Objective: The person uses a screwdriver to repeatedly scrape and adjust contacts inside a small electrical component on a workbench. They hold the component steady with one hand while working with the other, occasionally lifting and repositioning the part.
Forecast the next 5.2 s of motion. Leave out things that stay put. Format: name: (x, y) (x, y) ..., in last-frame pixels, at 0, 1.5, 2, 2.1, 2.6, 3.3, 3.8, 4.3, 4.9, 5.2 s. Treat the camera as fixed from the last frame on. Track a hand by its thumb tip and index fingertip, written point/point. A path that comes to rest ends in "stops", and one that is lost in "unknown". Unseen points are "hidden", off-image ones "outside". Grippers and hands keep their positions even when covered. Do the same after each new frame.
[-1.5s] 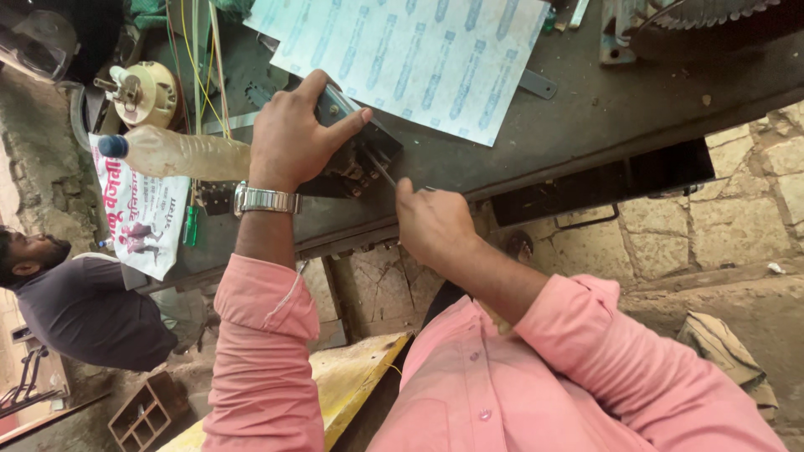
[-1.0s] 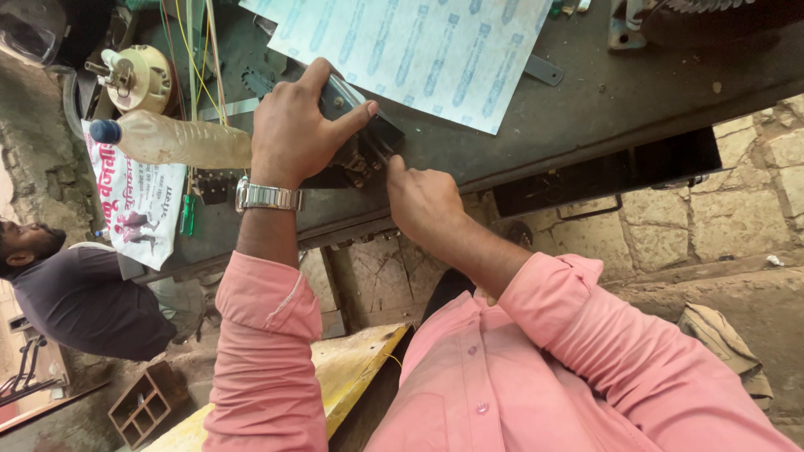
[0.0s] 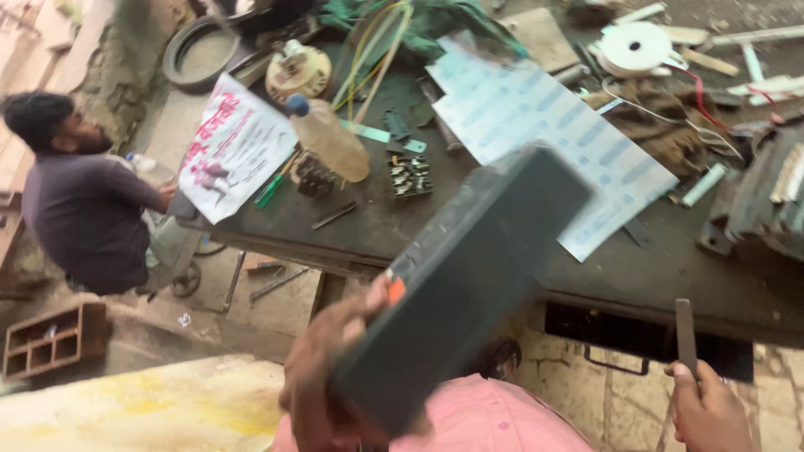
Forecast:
grey metal electrical starter box: (459, 286) (269, 248) (285, 238) (288, 237) (322, 232) (337, 245) (330, 237) (301, 251) (300, 278) (303, 274)
large flat file with cream handle: (687, 358) (525, 234) (577, 162) (582, 161) (603, 188) stops
small thin dark scraping strip: (334, 216) (334, 216) (334, 216) (334, 216) (334, 216) (334, 216) (334, 216) (334, 216) (342, 255) (406, 205)
white sheet with blue print: (546, 144) (546, 144) (574, 97) (602, 98) stops
left hand: (391, 356)/(347, 308) (256, 259)/(253, 253) (275, 251)/(268, 242) (279, 249)/(271, 240) (334, 259)/(302, 239) (328, 268)/(299, 255) (335, 272)/(308, 252) (332, 293)/(298, 267) (331, 315)/(301, 273) (330, 315)/(302, 272)
right hand: (674, 364)/(666, 371) (488, 224)/(489, 200) (559, 181)/(572, 155) (566, 174)/(577, 148) (570, 145)/(560, 145) (690, 143)/(685, 129) (587, 174)/(581, 166) (349, 221)/(339, 218) (348, 253)/(348, 250) (337, 201)/(334, 192)

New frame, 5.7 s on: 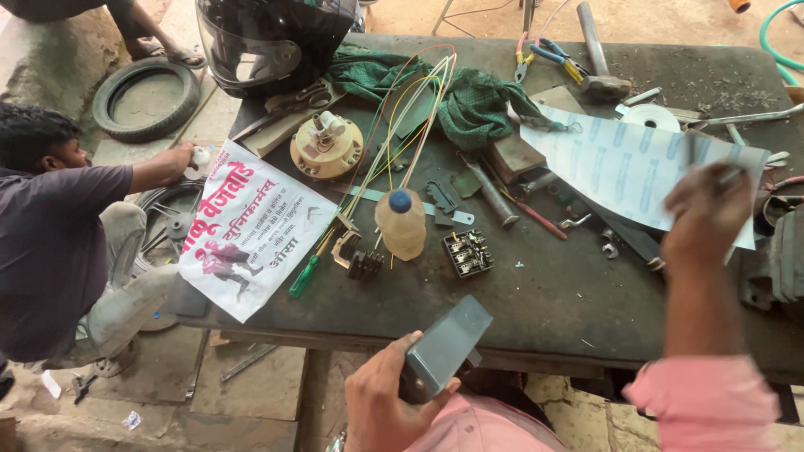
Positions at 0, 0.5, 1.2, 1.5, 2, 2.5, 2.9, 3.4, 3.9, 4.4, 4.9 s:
grey metal electrical starter box: (447, 348) (467, 345) (593, 331) (613, 305) (608, 301) (608, 301) (608, 301) (608, 301) (629, 281) (654, 270) (650, 263)
small thin dark scraping strip: (691, 153) (596, 282) (647, 297) (654, 304) (640, 302) (670, 296) (654, 286) (668, 294) (717, 338) (602, 327) (569, 327)
left hand: (455, 385)/(415, 333) (470, 366)/(429, 334) (594, 342)/(546, 312) (627, 304)/(578, 287) (638, 312)/(691, 271) (657, 307)/(652, 292) (650, 296)/(637, 286) (646, 296)/(644, 275) (626, 278)/(622, 234) (642, 264)/(641, 227) (628, 261)/(646, 229)
right hand: (683, 171)/(686, 183) (591, 295)/(602, 310) (612, 321)/(618, 314) (625, 330)/(634, 327) (625, 336)/(636, 328) (670, 307)/(696, 286) (654, 296)/(664, 286) (699, 306)/(715, 311) (719, 313)/(726, 316) (606, 335)/(603, 324) (564, 341)/(567, 302)

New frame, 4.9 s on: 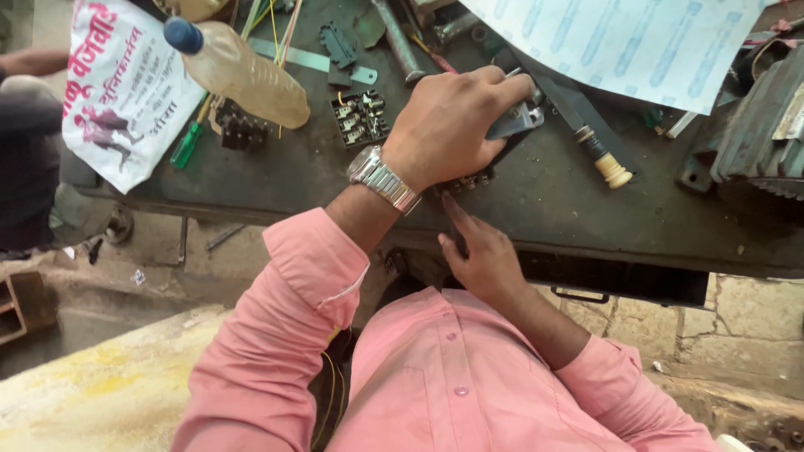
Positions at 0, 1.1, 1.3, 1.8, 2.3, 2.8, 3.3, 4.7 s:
grey metal electrical starter box: (496, 141) (484, 132) (481, 140) (480, 147) (478, 139) (477, 140) (485, 148) (485, 144)
small thin dark scraping strip: (454, 220) (440, 207) (438, 212) (454, 226) (441, 207) (437, 212) (437, 214) (449, 213)
right hand: (442, 235)/(448, 191) (433, 220)/(441, 184) (431, 215)/(440, 180) (452, 227)/(454, 210) (436, 204)/(439, 179) (425, 217)/(440, 182) (434, 214)/(440, 187) (445, 203)/(447, 185)

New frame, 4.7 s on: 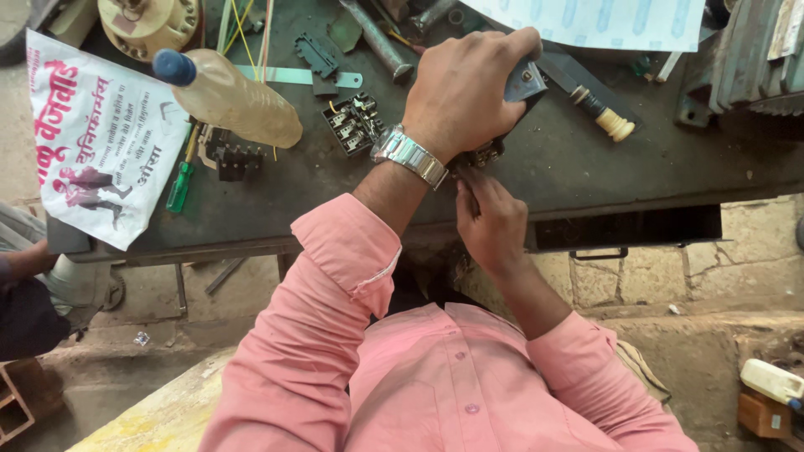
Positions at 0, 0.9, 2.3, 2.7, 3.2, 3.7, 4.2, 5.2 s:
small thin dark scraping strip: (467, 192) (464, 182) (456, 182) (461, 180) (467, 189) (460, 174) (468, 163) (469, 183)
left hand: (514, 95)/(527, 51) (518, 90)/(530, 42) (517, 90)/(530, 45) (519, 87)/(532, 43) (516, 86)/(527, 44) (516, 85)/(527, 41) (524, 78)/(536, 31) (554, 88)/(539, 38)
right hand: (462, 182)/(461, 164) (457, 181)/(457, 156) (457, 189)/(452, 161) (463, 199)/(458, 158) (461, 184)/(459, 157) (458, 175)/(455, 153) (457, 166)/(467, 162) (454, 179)/(455, 155)

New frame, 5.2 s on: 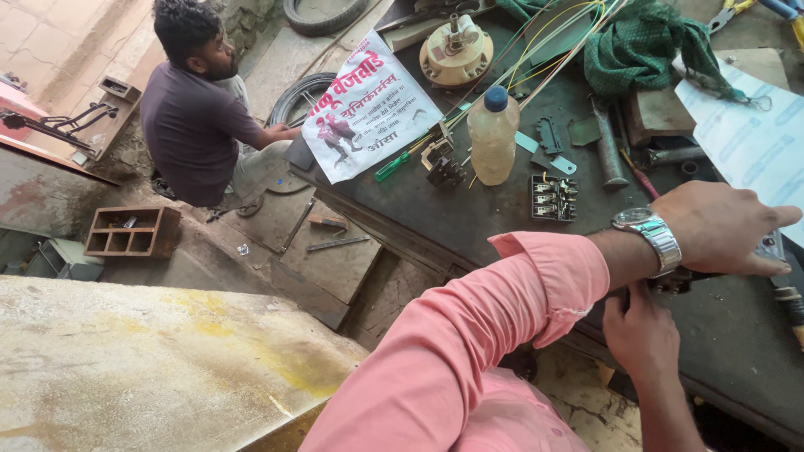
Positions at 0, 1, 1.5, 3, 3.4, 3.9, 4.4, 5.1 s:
grey metal electrical starter box: (716, 257) (736, 259) (730, 256) (724, 259) (719, 258) (719, 256) (717, 256) (710, 254)
small thin dark scraping strip: (623, 299) (618, 295) (615, 292) (614, 290) (615, 284) stops
left hand: (782, 266)/(787, 217) (802, 269)/(797, 213) (790, 265)/(785, 211) (783, 265)/(774, 214) (784, 265)/(772, 218) (781, 264)/(774, 211) (777, 261)/(770, 209) (777, 260)/(760, 209)

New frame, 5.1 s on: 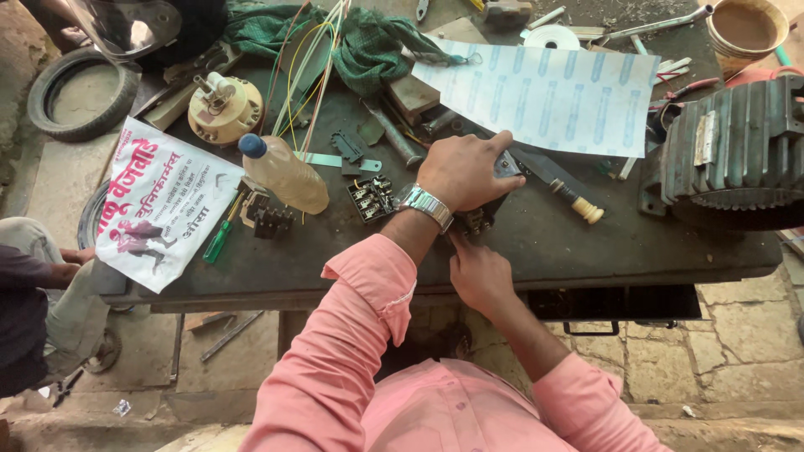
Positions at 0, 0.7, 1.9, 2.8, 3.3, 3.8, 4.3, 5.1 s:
small thin dark scraping strip: (452, 245) (450, 235) (484, 270) (474, 257) (475, 253) (470, 256) (479, 246) (473, 255)
right hand: (454, 253)/(450, 221) (456, 249)/(449, 220) (473, 264)/(475, 237) (472, 258)/(470, 231) (475, 260)/(473, 232) (479, 275)/(469, 244) (487, 260)/(481, 236) (466, 248)/(469, 231)

